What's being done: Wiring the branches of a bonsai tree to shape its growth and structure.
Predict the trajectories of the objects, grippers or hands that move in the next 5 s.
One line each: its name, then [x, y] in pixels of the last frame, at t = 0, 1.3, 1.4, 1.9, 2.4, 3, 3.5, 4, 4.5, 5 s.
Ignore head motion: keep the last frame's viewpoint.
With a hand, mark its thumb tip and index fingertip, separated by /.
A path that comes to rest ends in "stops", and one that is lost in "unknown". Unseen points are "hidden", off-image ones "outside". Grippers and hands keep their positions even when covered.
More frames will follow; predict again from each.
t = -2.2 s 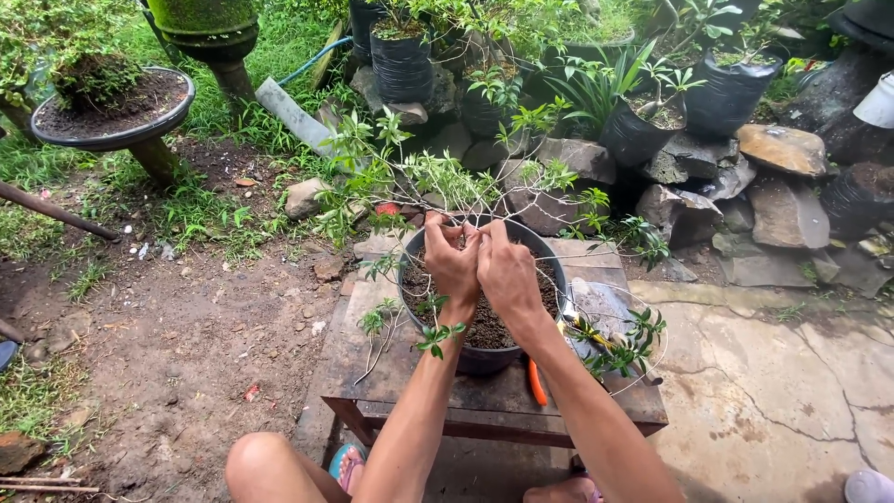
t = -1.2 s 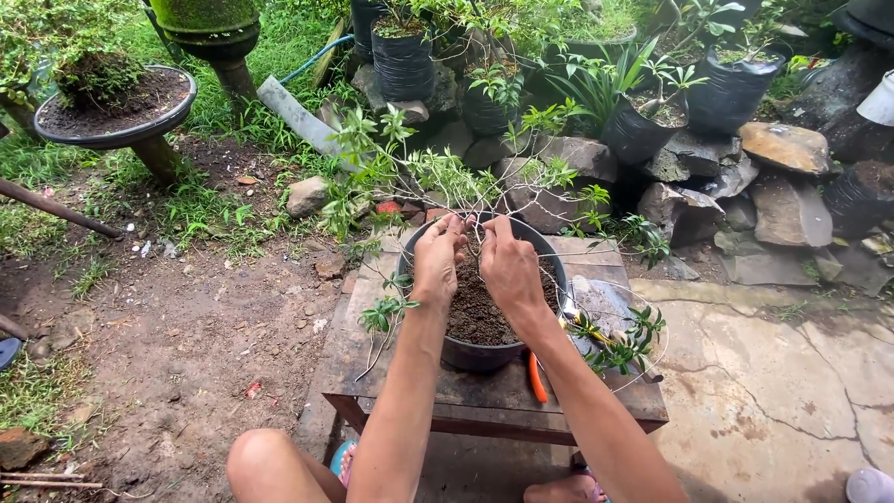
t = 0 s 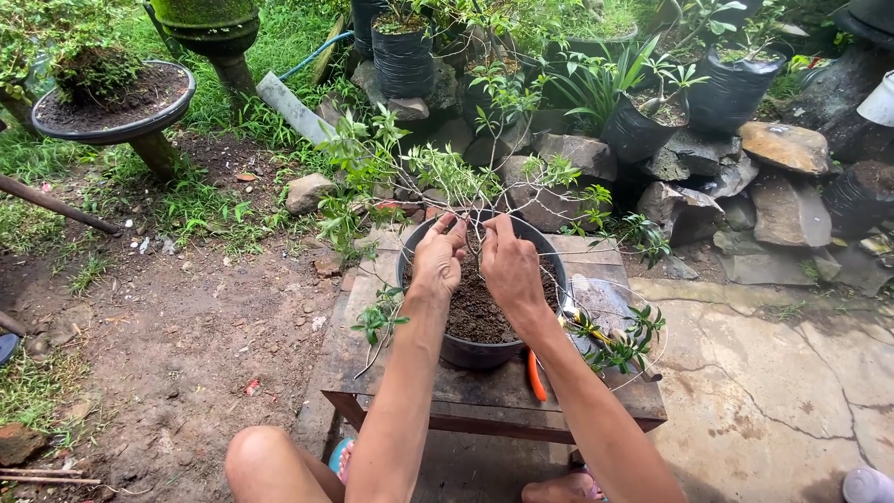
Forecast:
thin silver bonsai wire: [475, 224] [477, 224] [476, 224] [477, 229] [481, 233] [488, 244] [491, 270] [488, 276] stops
left hand: [467, 221]/[450, 217] [464, 217]/[443, 201] [463, 217]/[439, 199] [467, 217]/[437, 196] [465, 218]/[447, 200] [464, 228]/[459, 206] [466, 231]/[463, 213] stops
right hand: [489, 234]/[481, 231] [487, 234]/[481, 231] [489, 234]/[480, 235] [488, 242]/[479, 238] [487, 244]/[478, 238] [501, 267]/[489, 248] [497, 290]/[487, 275] [496, 297]/[483, 281] [495, 300]/[482, 286] [497, 304]/[484, 285]

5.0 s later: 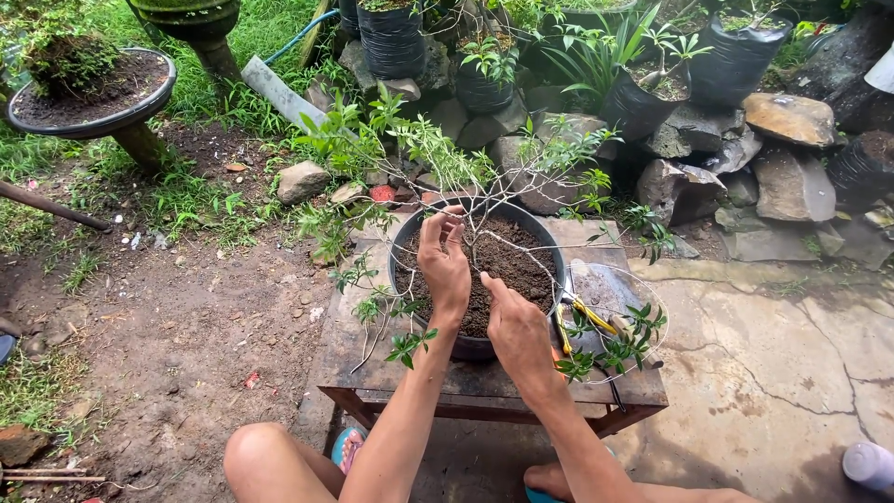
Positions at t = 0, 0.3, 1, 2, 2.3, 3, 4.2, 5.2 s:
left hand: [458, 224]/[461, 207] [456, 226]/[461, 213] [457, 225]/[464, 220] [462, 229]/[453, 207] [463, 230]/[458, 212] [455, 227]/[459, 208] [471, 227]/[465, 217] [473, 237]/[448, 209]

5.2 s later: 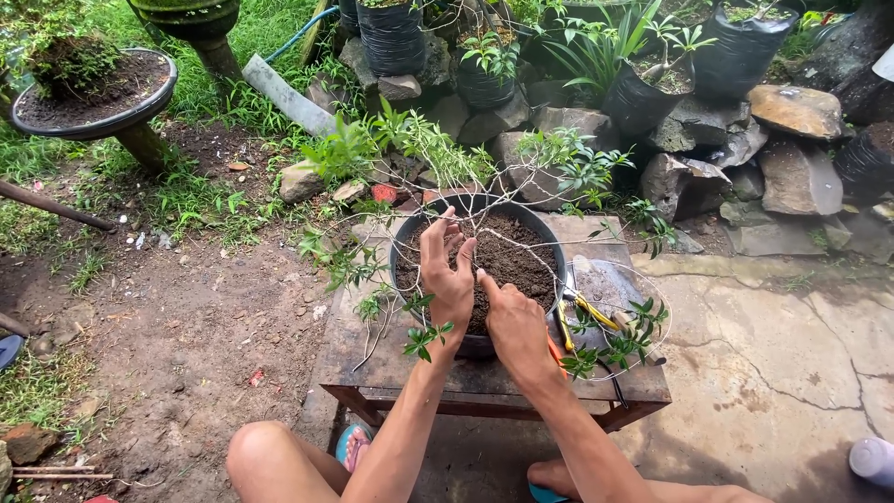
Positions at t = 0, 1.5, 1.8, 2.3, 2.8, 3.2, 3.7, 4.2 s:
left hand: [472, 235]/[446, 207] [473, 238]/[460, 220] [472, 241]/[460, 222] [473, 241]/[460, 223] [473, 240]/[461, 224] [474, 240]/[462, 217] stops

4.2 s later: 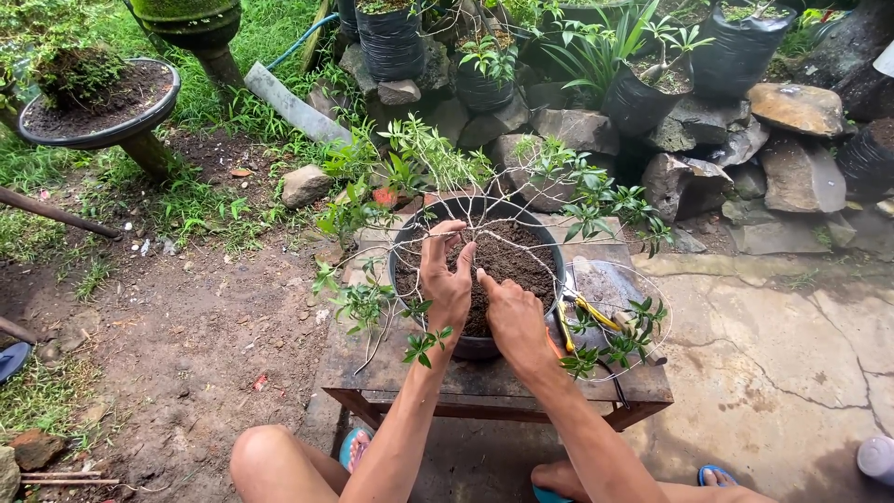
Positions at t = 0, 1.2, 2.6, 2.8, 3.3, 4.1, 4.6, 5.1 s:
left hand: [472, 240]/[464, 221] [470, 240]/[461, 219] [475, 268]/[475, 270] [474, 267]/[475, 270] [476, 258]/[476, 255] [473, 259]/[474, 258] stops
right hand: [502, 296]/[475, 278] [502, 297]/[475, 277] [501, 284]/[480, 279] [492, 281]/[483, 272] [491, 280]/[484, 273] [487, 270]/[487, 263] stops

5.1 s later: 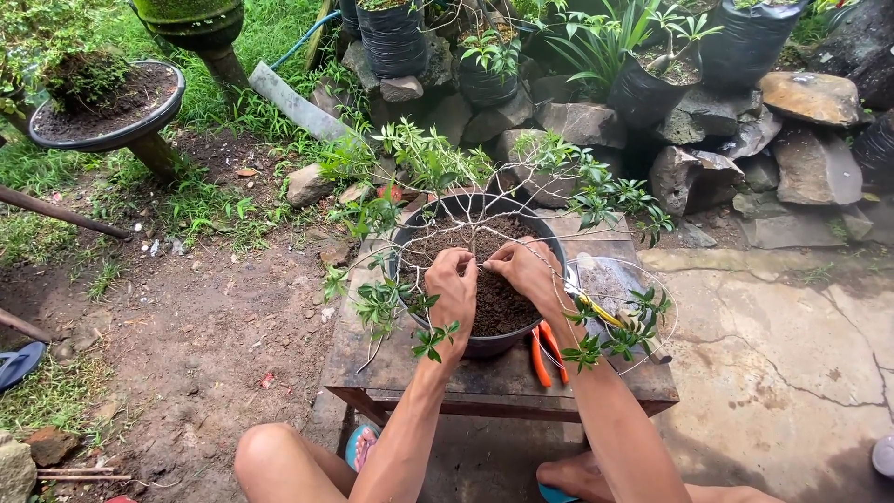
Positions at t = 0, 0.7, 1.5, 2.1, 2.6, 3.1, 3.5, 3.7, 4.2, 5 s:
left hand: [471, 262]/[473, 263] [470, 259]/[471, 258] [464, 232]/[459, 216] [470, 225]/[463, 220] [461, 228]/[458, 221] [464, 225]/[466, 224] [464, 230]/[467, 222] [465, 233]/[458, 226] [470, 232]/[460, 217] [475, 256]/[471, 258]

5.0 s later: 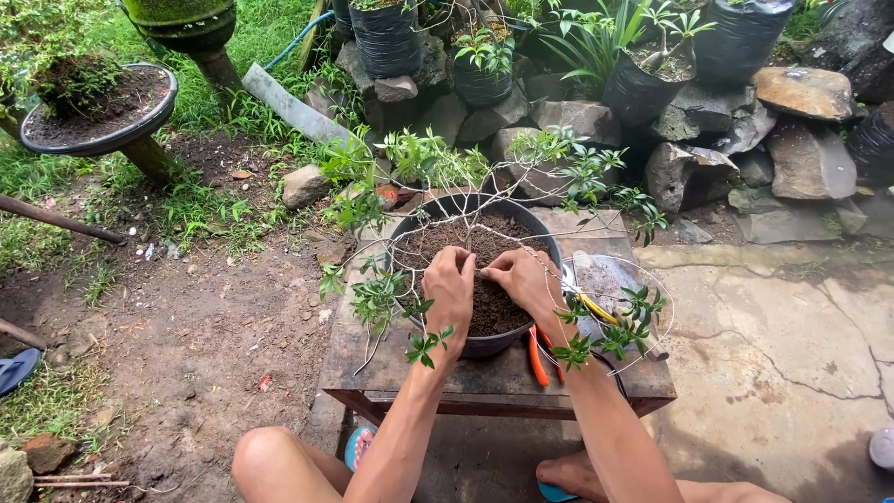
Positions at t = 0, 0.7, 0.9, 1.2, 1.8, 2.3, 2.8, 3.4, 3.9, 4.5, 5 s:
orange-handled wire cutters: [541, 351] [541, 351] [541, 351] [541, 351] [541, 351] [545, 341] [542, 349] [541, 409] [522, 323] [521, 313] [509, 307]
thin silver bonsai wire: [481, 271] [499, 276] stops
left hand: [472, 256]/[468, 257] [488, 279]/[489, 280] [487, 278]/[487, 280] [485, 279]/[485, 281] [488, 273]/[488, 283] [486, 275]/[486, 285] [487, 276]/[487, 284] stops
right hand: [480, 275]/[481, 272] [514, 273]/[507, 267] [570, 285]/[566, 273] [572, 314]/[582, 299] [532, 390]/[554, 392] [528, 365]/[553, 378] [529, 379]/[570, 362] [554, 441]/[530, 437] [528, 358]/[540, 371] [532, 364]/[551, 361] [517, 342]/[529, 354]

